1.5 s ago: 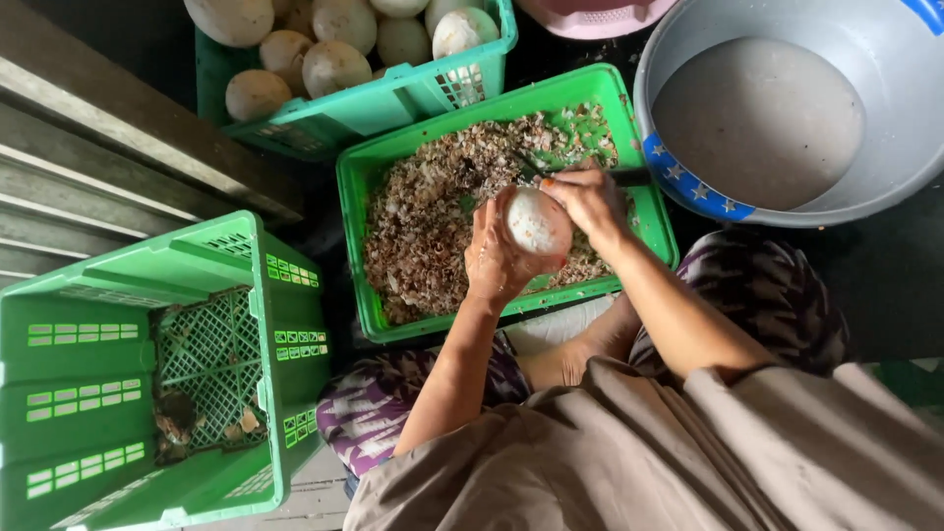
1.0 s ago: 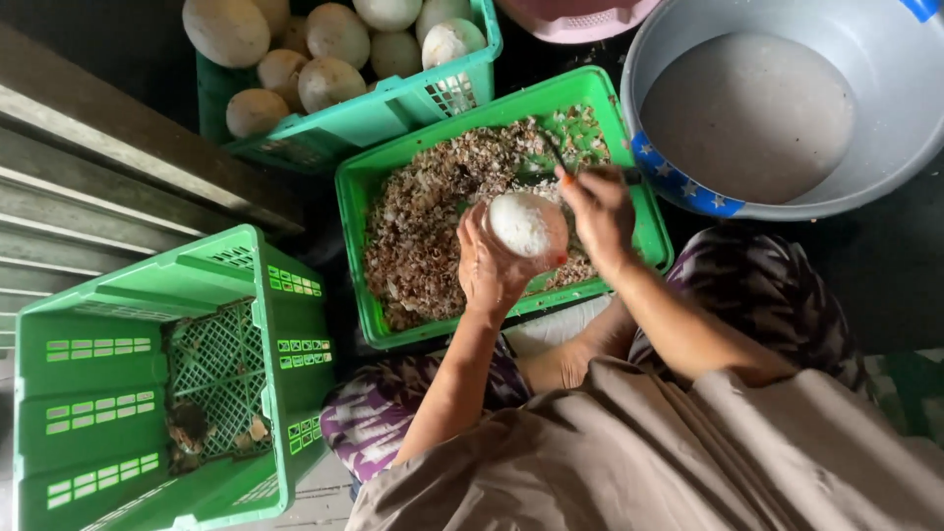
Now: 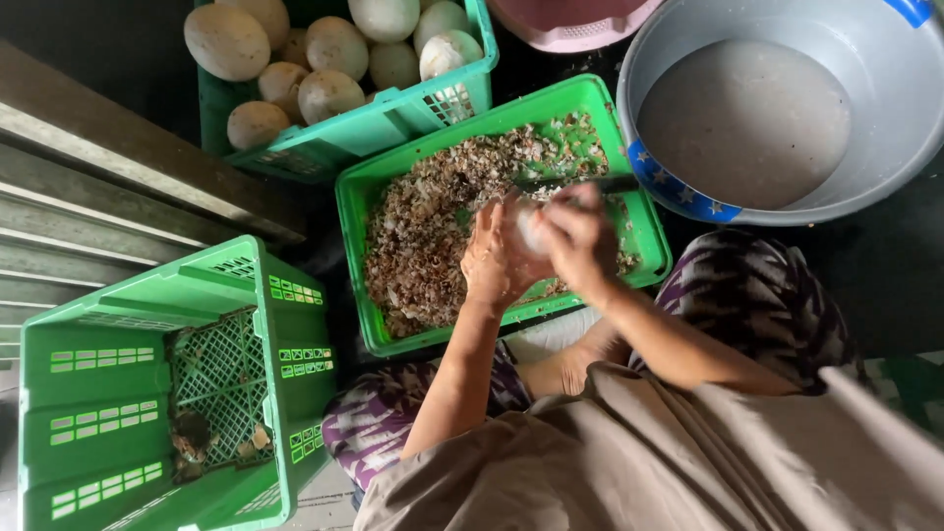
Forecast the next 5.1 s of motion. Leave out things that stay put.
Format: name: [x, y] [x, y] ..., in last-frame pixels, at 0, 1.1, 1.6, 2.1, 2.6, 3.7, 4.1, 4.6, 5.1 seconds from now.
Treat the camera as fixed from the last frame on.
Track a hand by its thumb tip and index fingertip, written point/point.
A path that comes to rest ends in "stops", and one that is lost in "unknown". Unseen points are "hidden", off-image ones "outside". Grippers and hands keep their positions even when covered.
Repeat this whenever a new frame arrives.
peeled white coconut: [531, 230] [539, 232] [528, 228] [534, 234] [539, 233] [542, 231] [537, 233] [549, 235] [533, 237]
metal hand peeler: hidden [543, 185] [551, 174] [523, 192] [556, 168] [570, 174] [541, 201] [561, 174] [533, 222]
left hand: [554, 272]/[509, 187] [573, 263]/[526, 190] [555, 252]/[502, 187] [574, 264]/[531, 191] [558, 248]/[507, 193] [578, 268]/[509, 187] [577, 261]/[522, 198] [584, 275]/[522, 193] [561, 261]/[522, 198]
right hand: [537, 219]/[540, 223] [537, 187]/[546, 197] [553, 172]/[550, 167] [528, 210]/[531, 211] [560, 184]/[561, 197] [565, 182]/[556, 178] [538, 217]/[542, 223] [564, 192]/[558, 191] [538, 232]/[544, 234]

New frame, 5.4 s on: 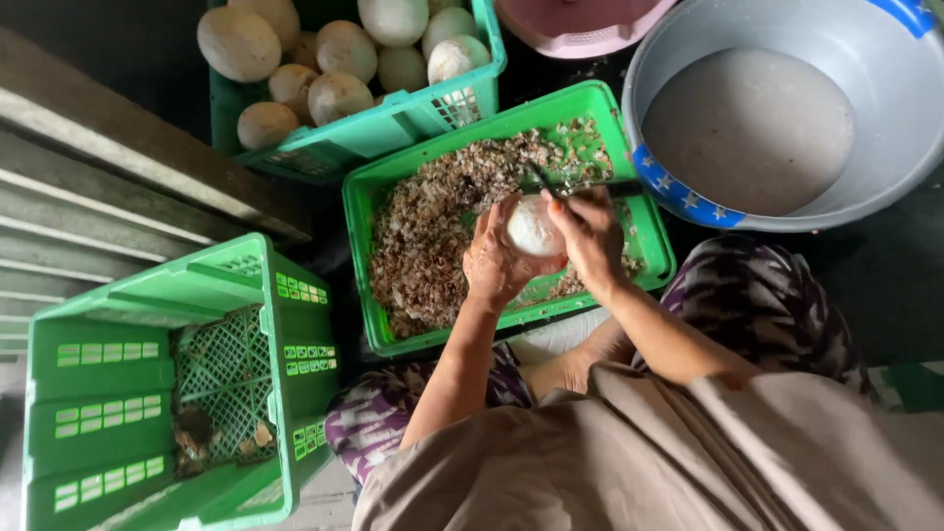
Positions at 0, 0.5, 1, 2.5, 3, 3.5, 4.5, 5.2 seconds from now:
peeled white coconut: [535, 229] [547, 224] [530, 226] [525, 208] [533, 222] [537, 224] [530, 211] [539, 219]
metal hand peeler: [547, 184] [582, 195] [592, 185] [498, 214] [541, 157] [550, 156] [524, 178] [563, 163]
left hand: [568, 259]/[519, 192] [570, 276]/[534, 190] [520, 272]/[505, 195] [550, 233]/[511, 178] [550, 252]/[528, 173] [563, 254]/[523, 174] [543, 232]/[516, 171] [576, 239]/[512, 171]
right hand: [546, 206]/[541, 203] [585, 193]/[573, 200] [595, 184]/[582, 182] [523, 212]/[531, 219] [537, 168]/[540, 174] [539, 177]/[545, 186] [537, 195]/[543, 194] [562, 174]/[553, 173]

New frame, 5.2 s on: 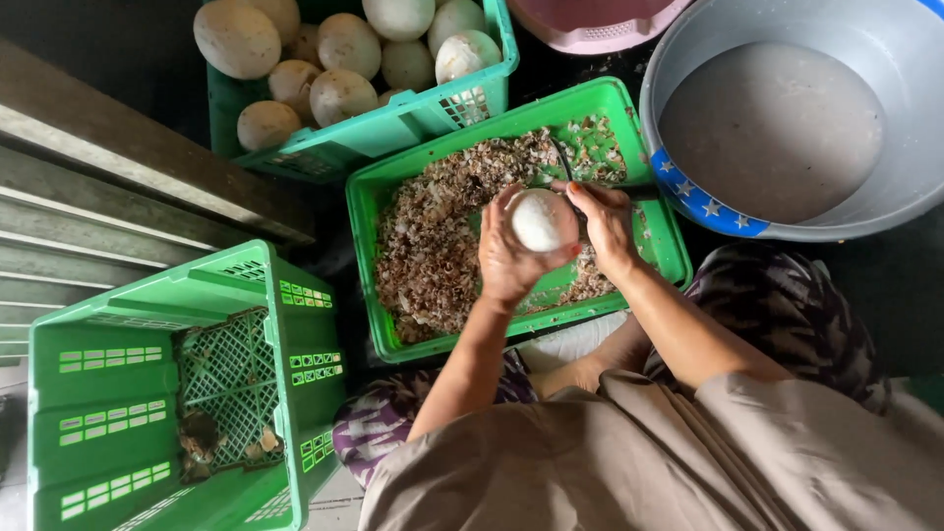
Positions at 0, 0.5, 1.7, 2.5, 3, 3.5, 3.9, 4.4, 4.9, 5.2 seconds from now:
peeled white coconut: [541, 224] [535, 225] [561, 142] [709, 125] [515, 24] [411, 65] stops
peeled white coconut: [398, 12] [398, 12] [398, 12] [398, 12] [398, 12] [398, 12] [398, 12] outside [341, 12] [341, 12]
metal hand peeler: [568, 173] [501, 238] [582, 203] [564, 162] [586, 170] [584, 196] hidden hidden hidden hidden
left hand: [581, 250]/[516, 180] [564, 248]/[524, 186] [551, 130]/[540, 89] [743, 109]/[710, 79] outside [359, 155]/[359, 142] [293, 232]/[289, 212] [306, 220]/[310, 198] [318, 226]/[325, 211] [316, 221]/[325, 211]
right hand: [567, 184]/[558, 183] [530, 229]/[533, 229] [593, 166]/[583, 170] [640, 158]/[636, 159] [586, 168]/[575, 171] [600, 216]/[601, 203] [491, 106]/[489, 100] [370, 1]/outside outside outside

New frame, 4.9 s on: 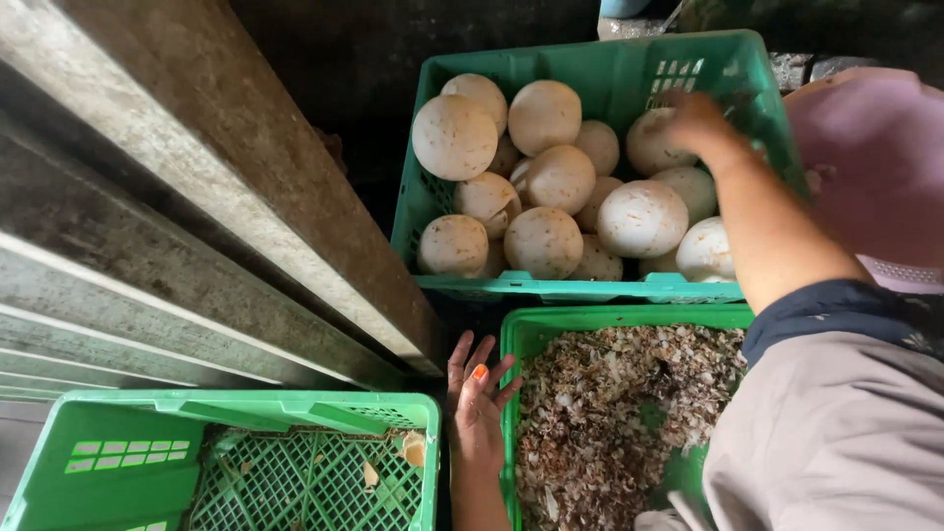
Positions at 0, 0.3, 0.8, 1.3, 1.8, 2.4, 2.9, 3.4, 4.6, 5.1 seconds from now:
peeled white coconut: [659, 143] [676, 140] [673, 111] [727, 108] [762, 493] [732, 515] outside outside [725, 509] [709, 511]
metal hand peeler: hidden hidden hidden hidden hidden hidden [752, 437] [754, 464] [711, 491] [744, 461]
left hand: [475, 372]/[469, 335] [476, 366]/[468, 333] [473, 359]/[466, 328] [479, 355]/[473, 317] outside/[651, 411] outside/[719, 449] outside/[716, 480] outside/[695, 456] outside/[688, 439] outside/[692, 434]
right hand: [661, 115]/[658, 92] [650, 124]/[682, 103] [655, 129]/[659, 76] [819, 86]/[749, 61] [854, 482]/[767, 447] [763, 474]/[760, 458] [767, 477]/[762, 453] [765, 497]/[752, 472] [744, 509]/[738, 514] [753, 466]/[736, 471]

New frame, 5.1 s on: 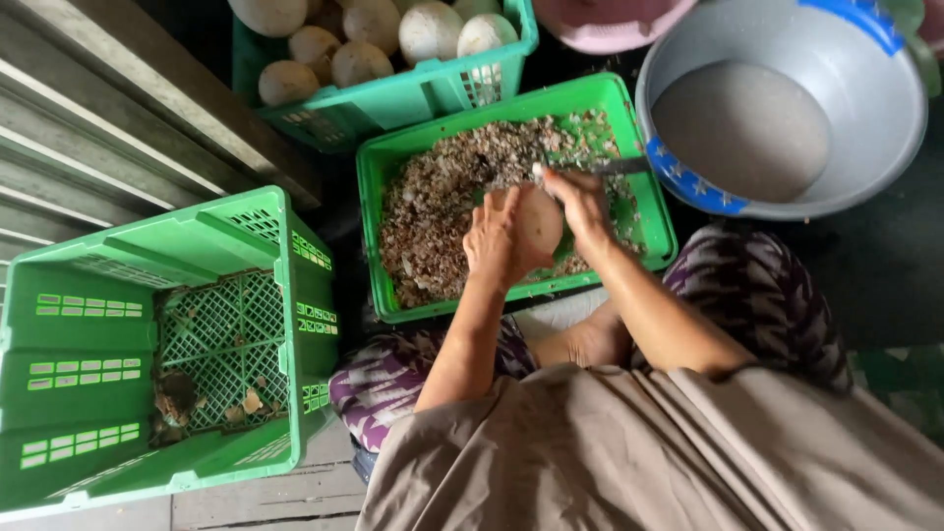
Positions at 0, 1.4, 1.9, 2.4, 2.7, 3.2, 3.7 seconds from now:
peeled white coconut: [533, 226] [538, 206] [546, 215] [558, 196] [536, 220] [532, 214] [532, 213]
metal hand peeler: [540, 171] hidden hidden hidden [634, 155] [607, 152] [502, 190]
left hand: [549, 259]/[516, 179] [561, 246]/[517, 178] [567, 246]/[525, 192] [577, 231]/[528, 179] [561, 238]/[499, 196] [567, 250]/[486, 175] [561, 245]/[513, 175]
right hand: [544, 171]/[540, 184] [563, 159]/[547, 159] unknown

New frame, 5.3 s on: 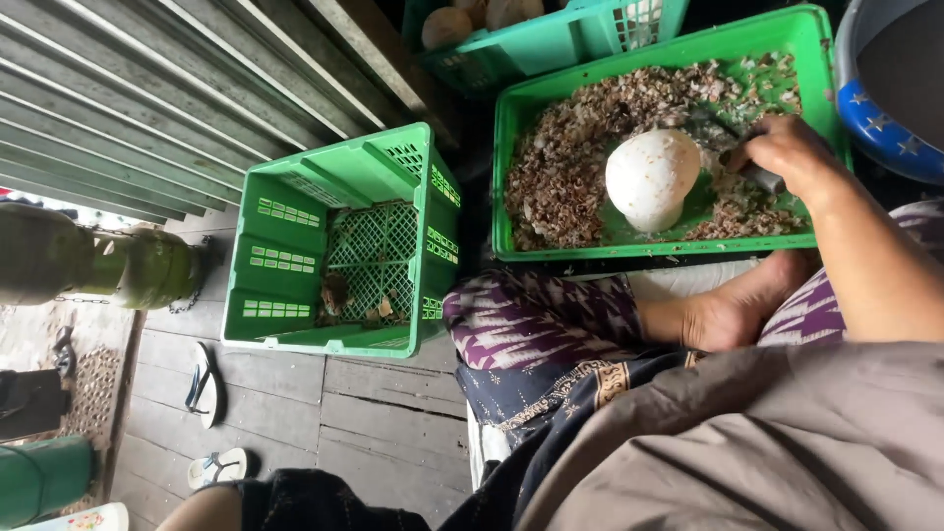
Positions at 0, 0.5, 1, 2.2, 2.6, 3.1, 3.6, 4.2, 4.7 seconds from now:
peeled white coconut: [652, 174] [652, 174] [652, 174] [667, 159] [662, 154] [665, 161] [668, 169] [675, 162] [671, 155]
metal hand peeler: [726, 133] [815, 127] [817, 110] [700, 104] [669, 118] hidden hidden hidden [653, 113]
dark-handled knife: [749, 165] [773, 142] [845, 81] [911, 47] stops
gray basin with blue star-patterned handles: [907, 81] [907, 81] outside outside stops
right hand: [741, 162]/[746, 136] [782, 144]/[791, 133] [802, 132]/[822, 116] [693, 110]/[688, 119] [676, 115]/[674, 123] [682, 117]/[678, 117] [693, 116]/[696, 119] [697, 119]/[698, 129] [675, 134]/[678, 128]

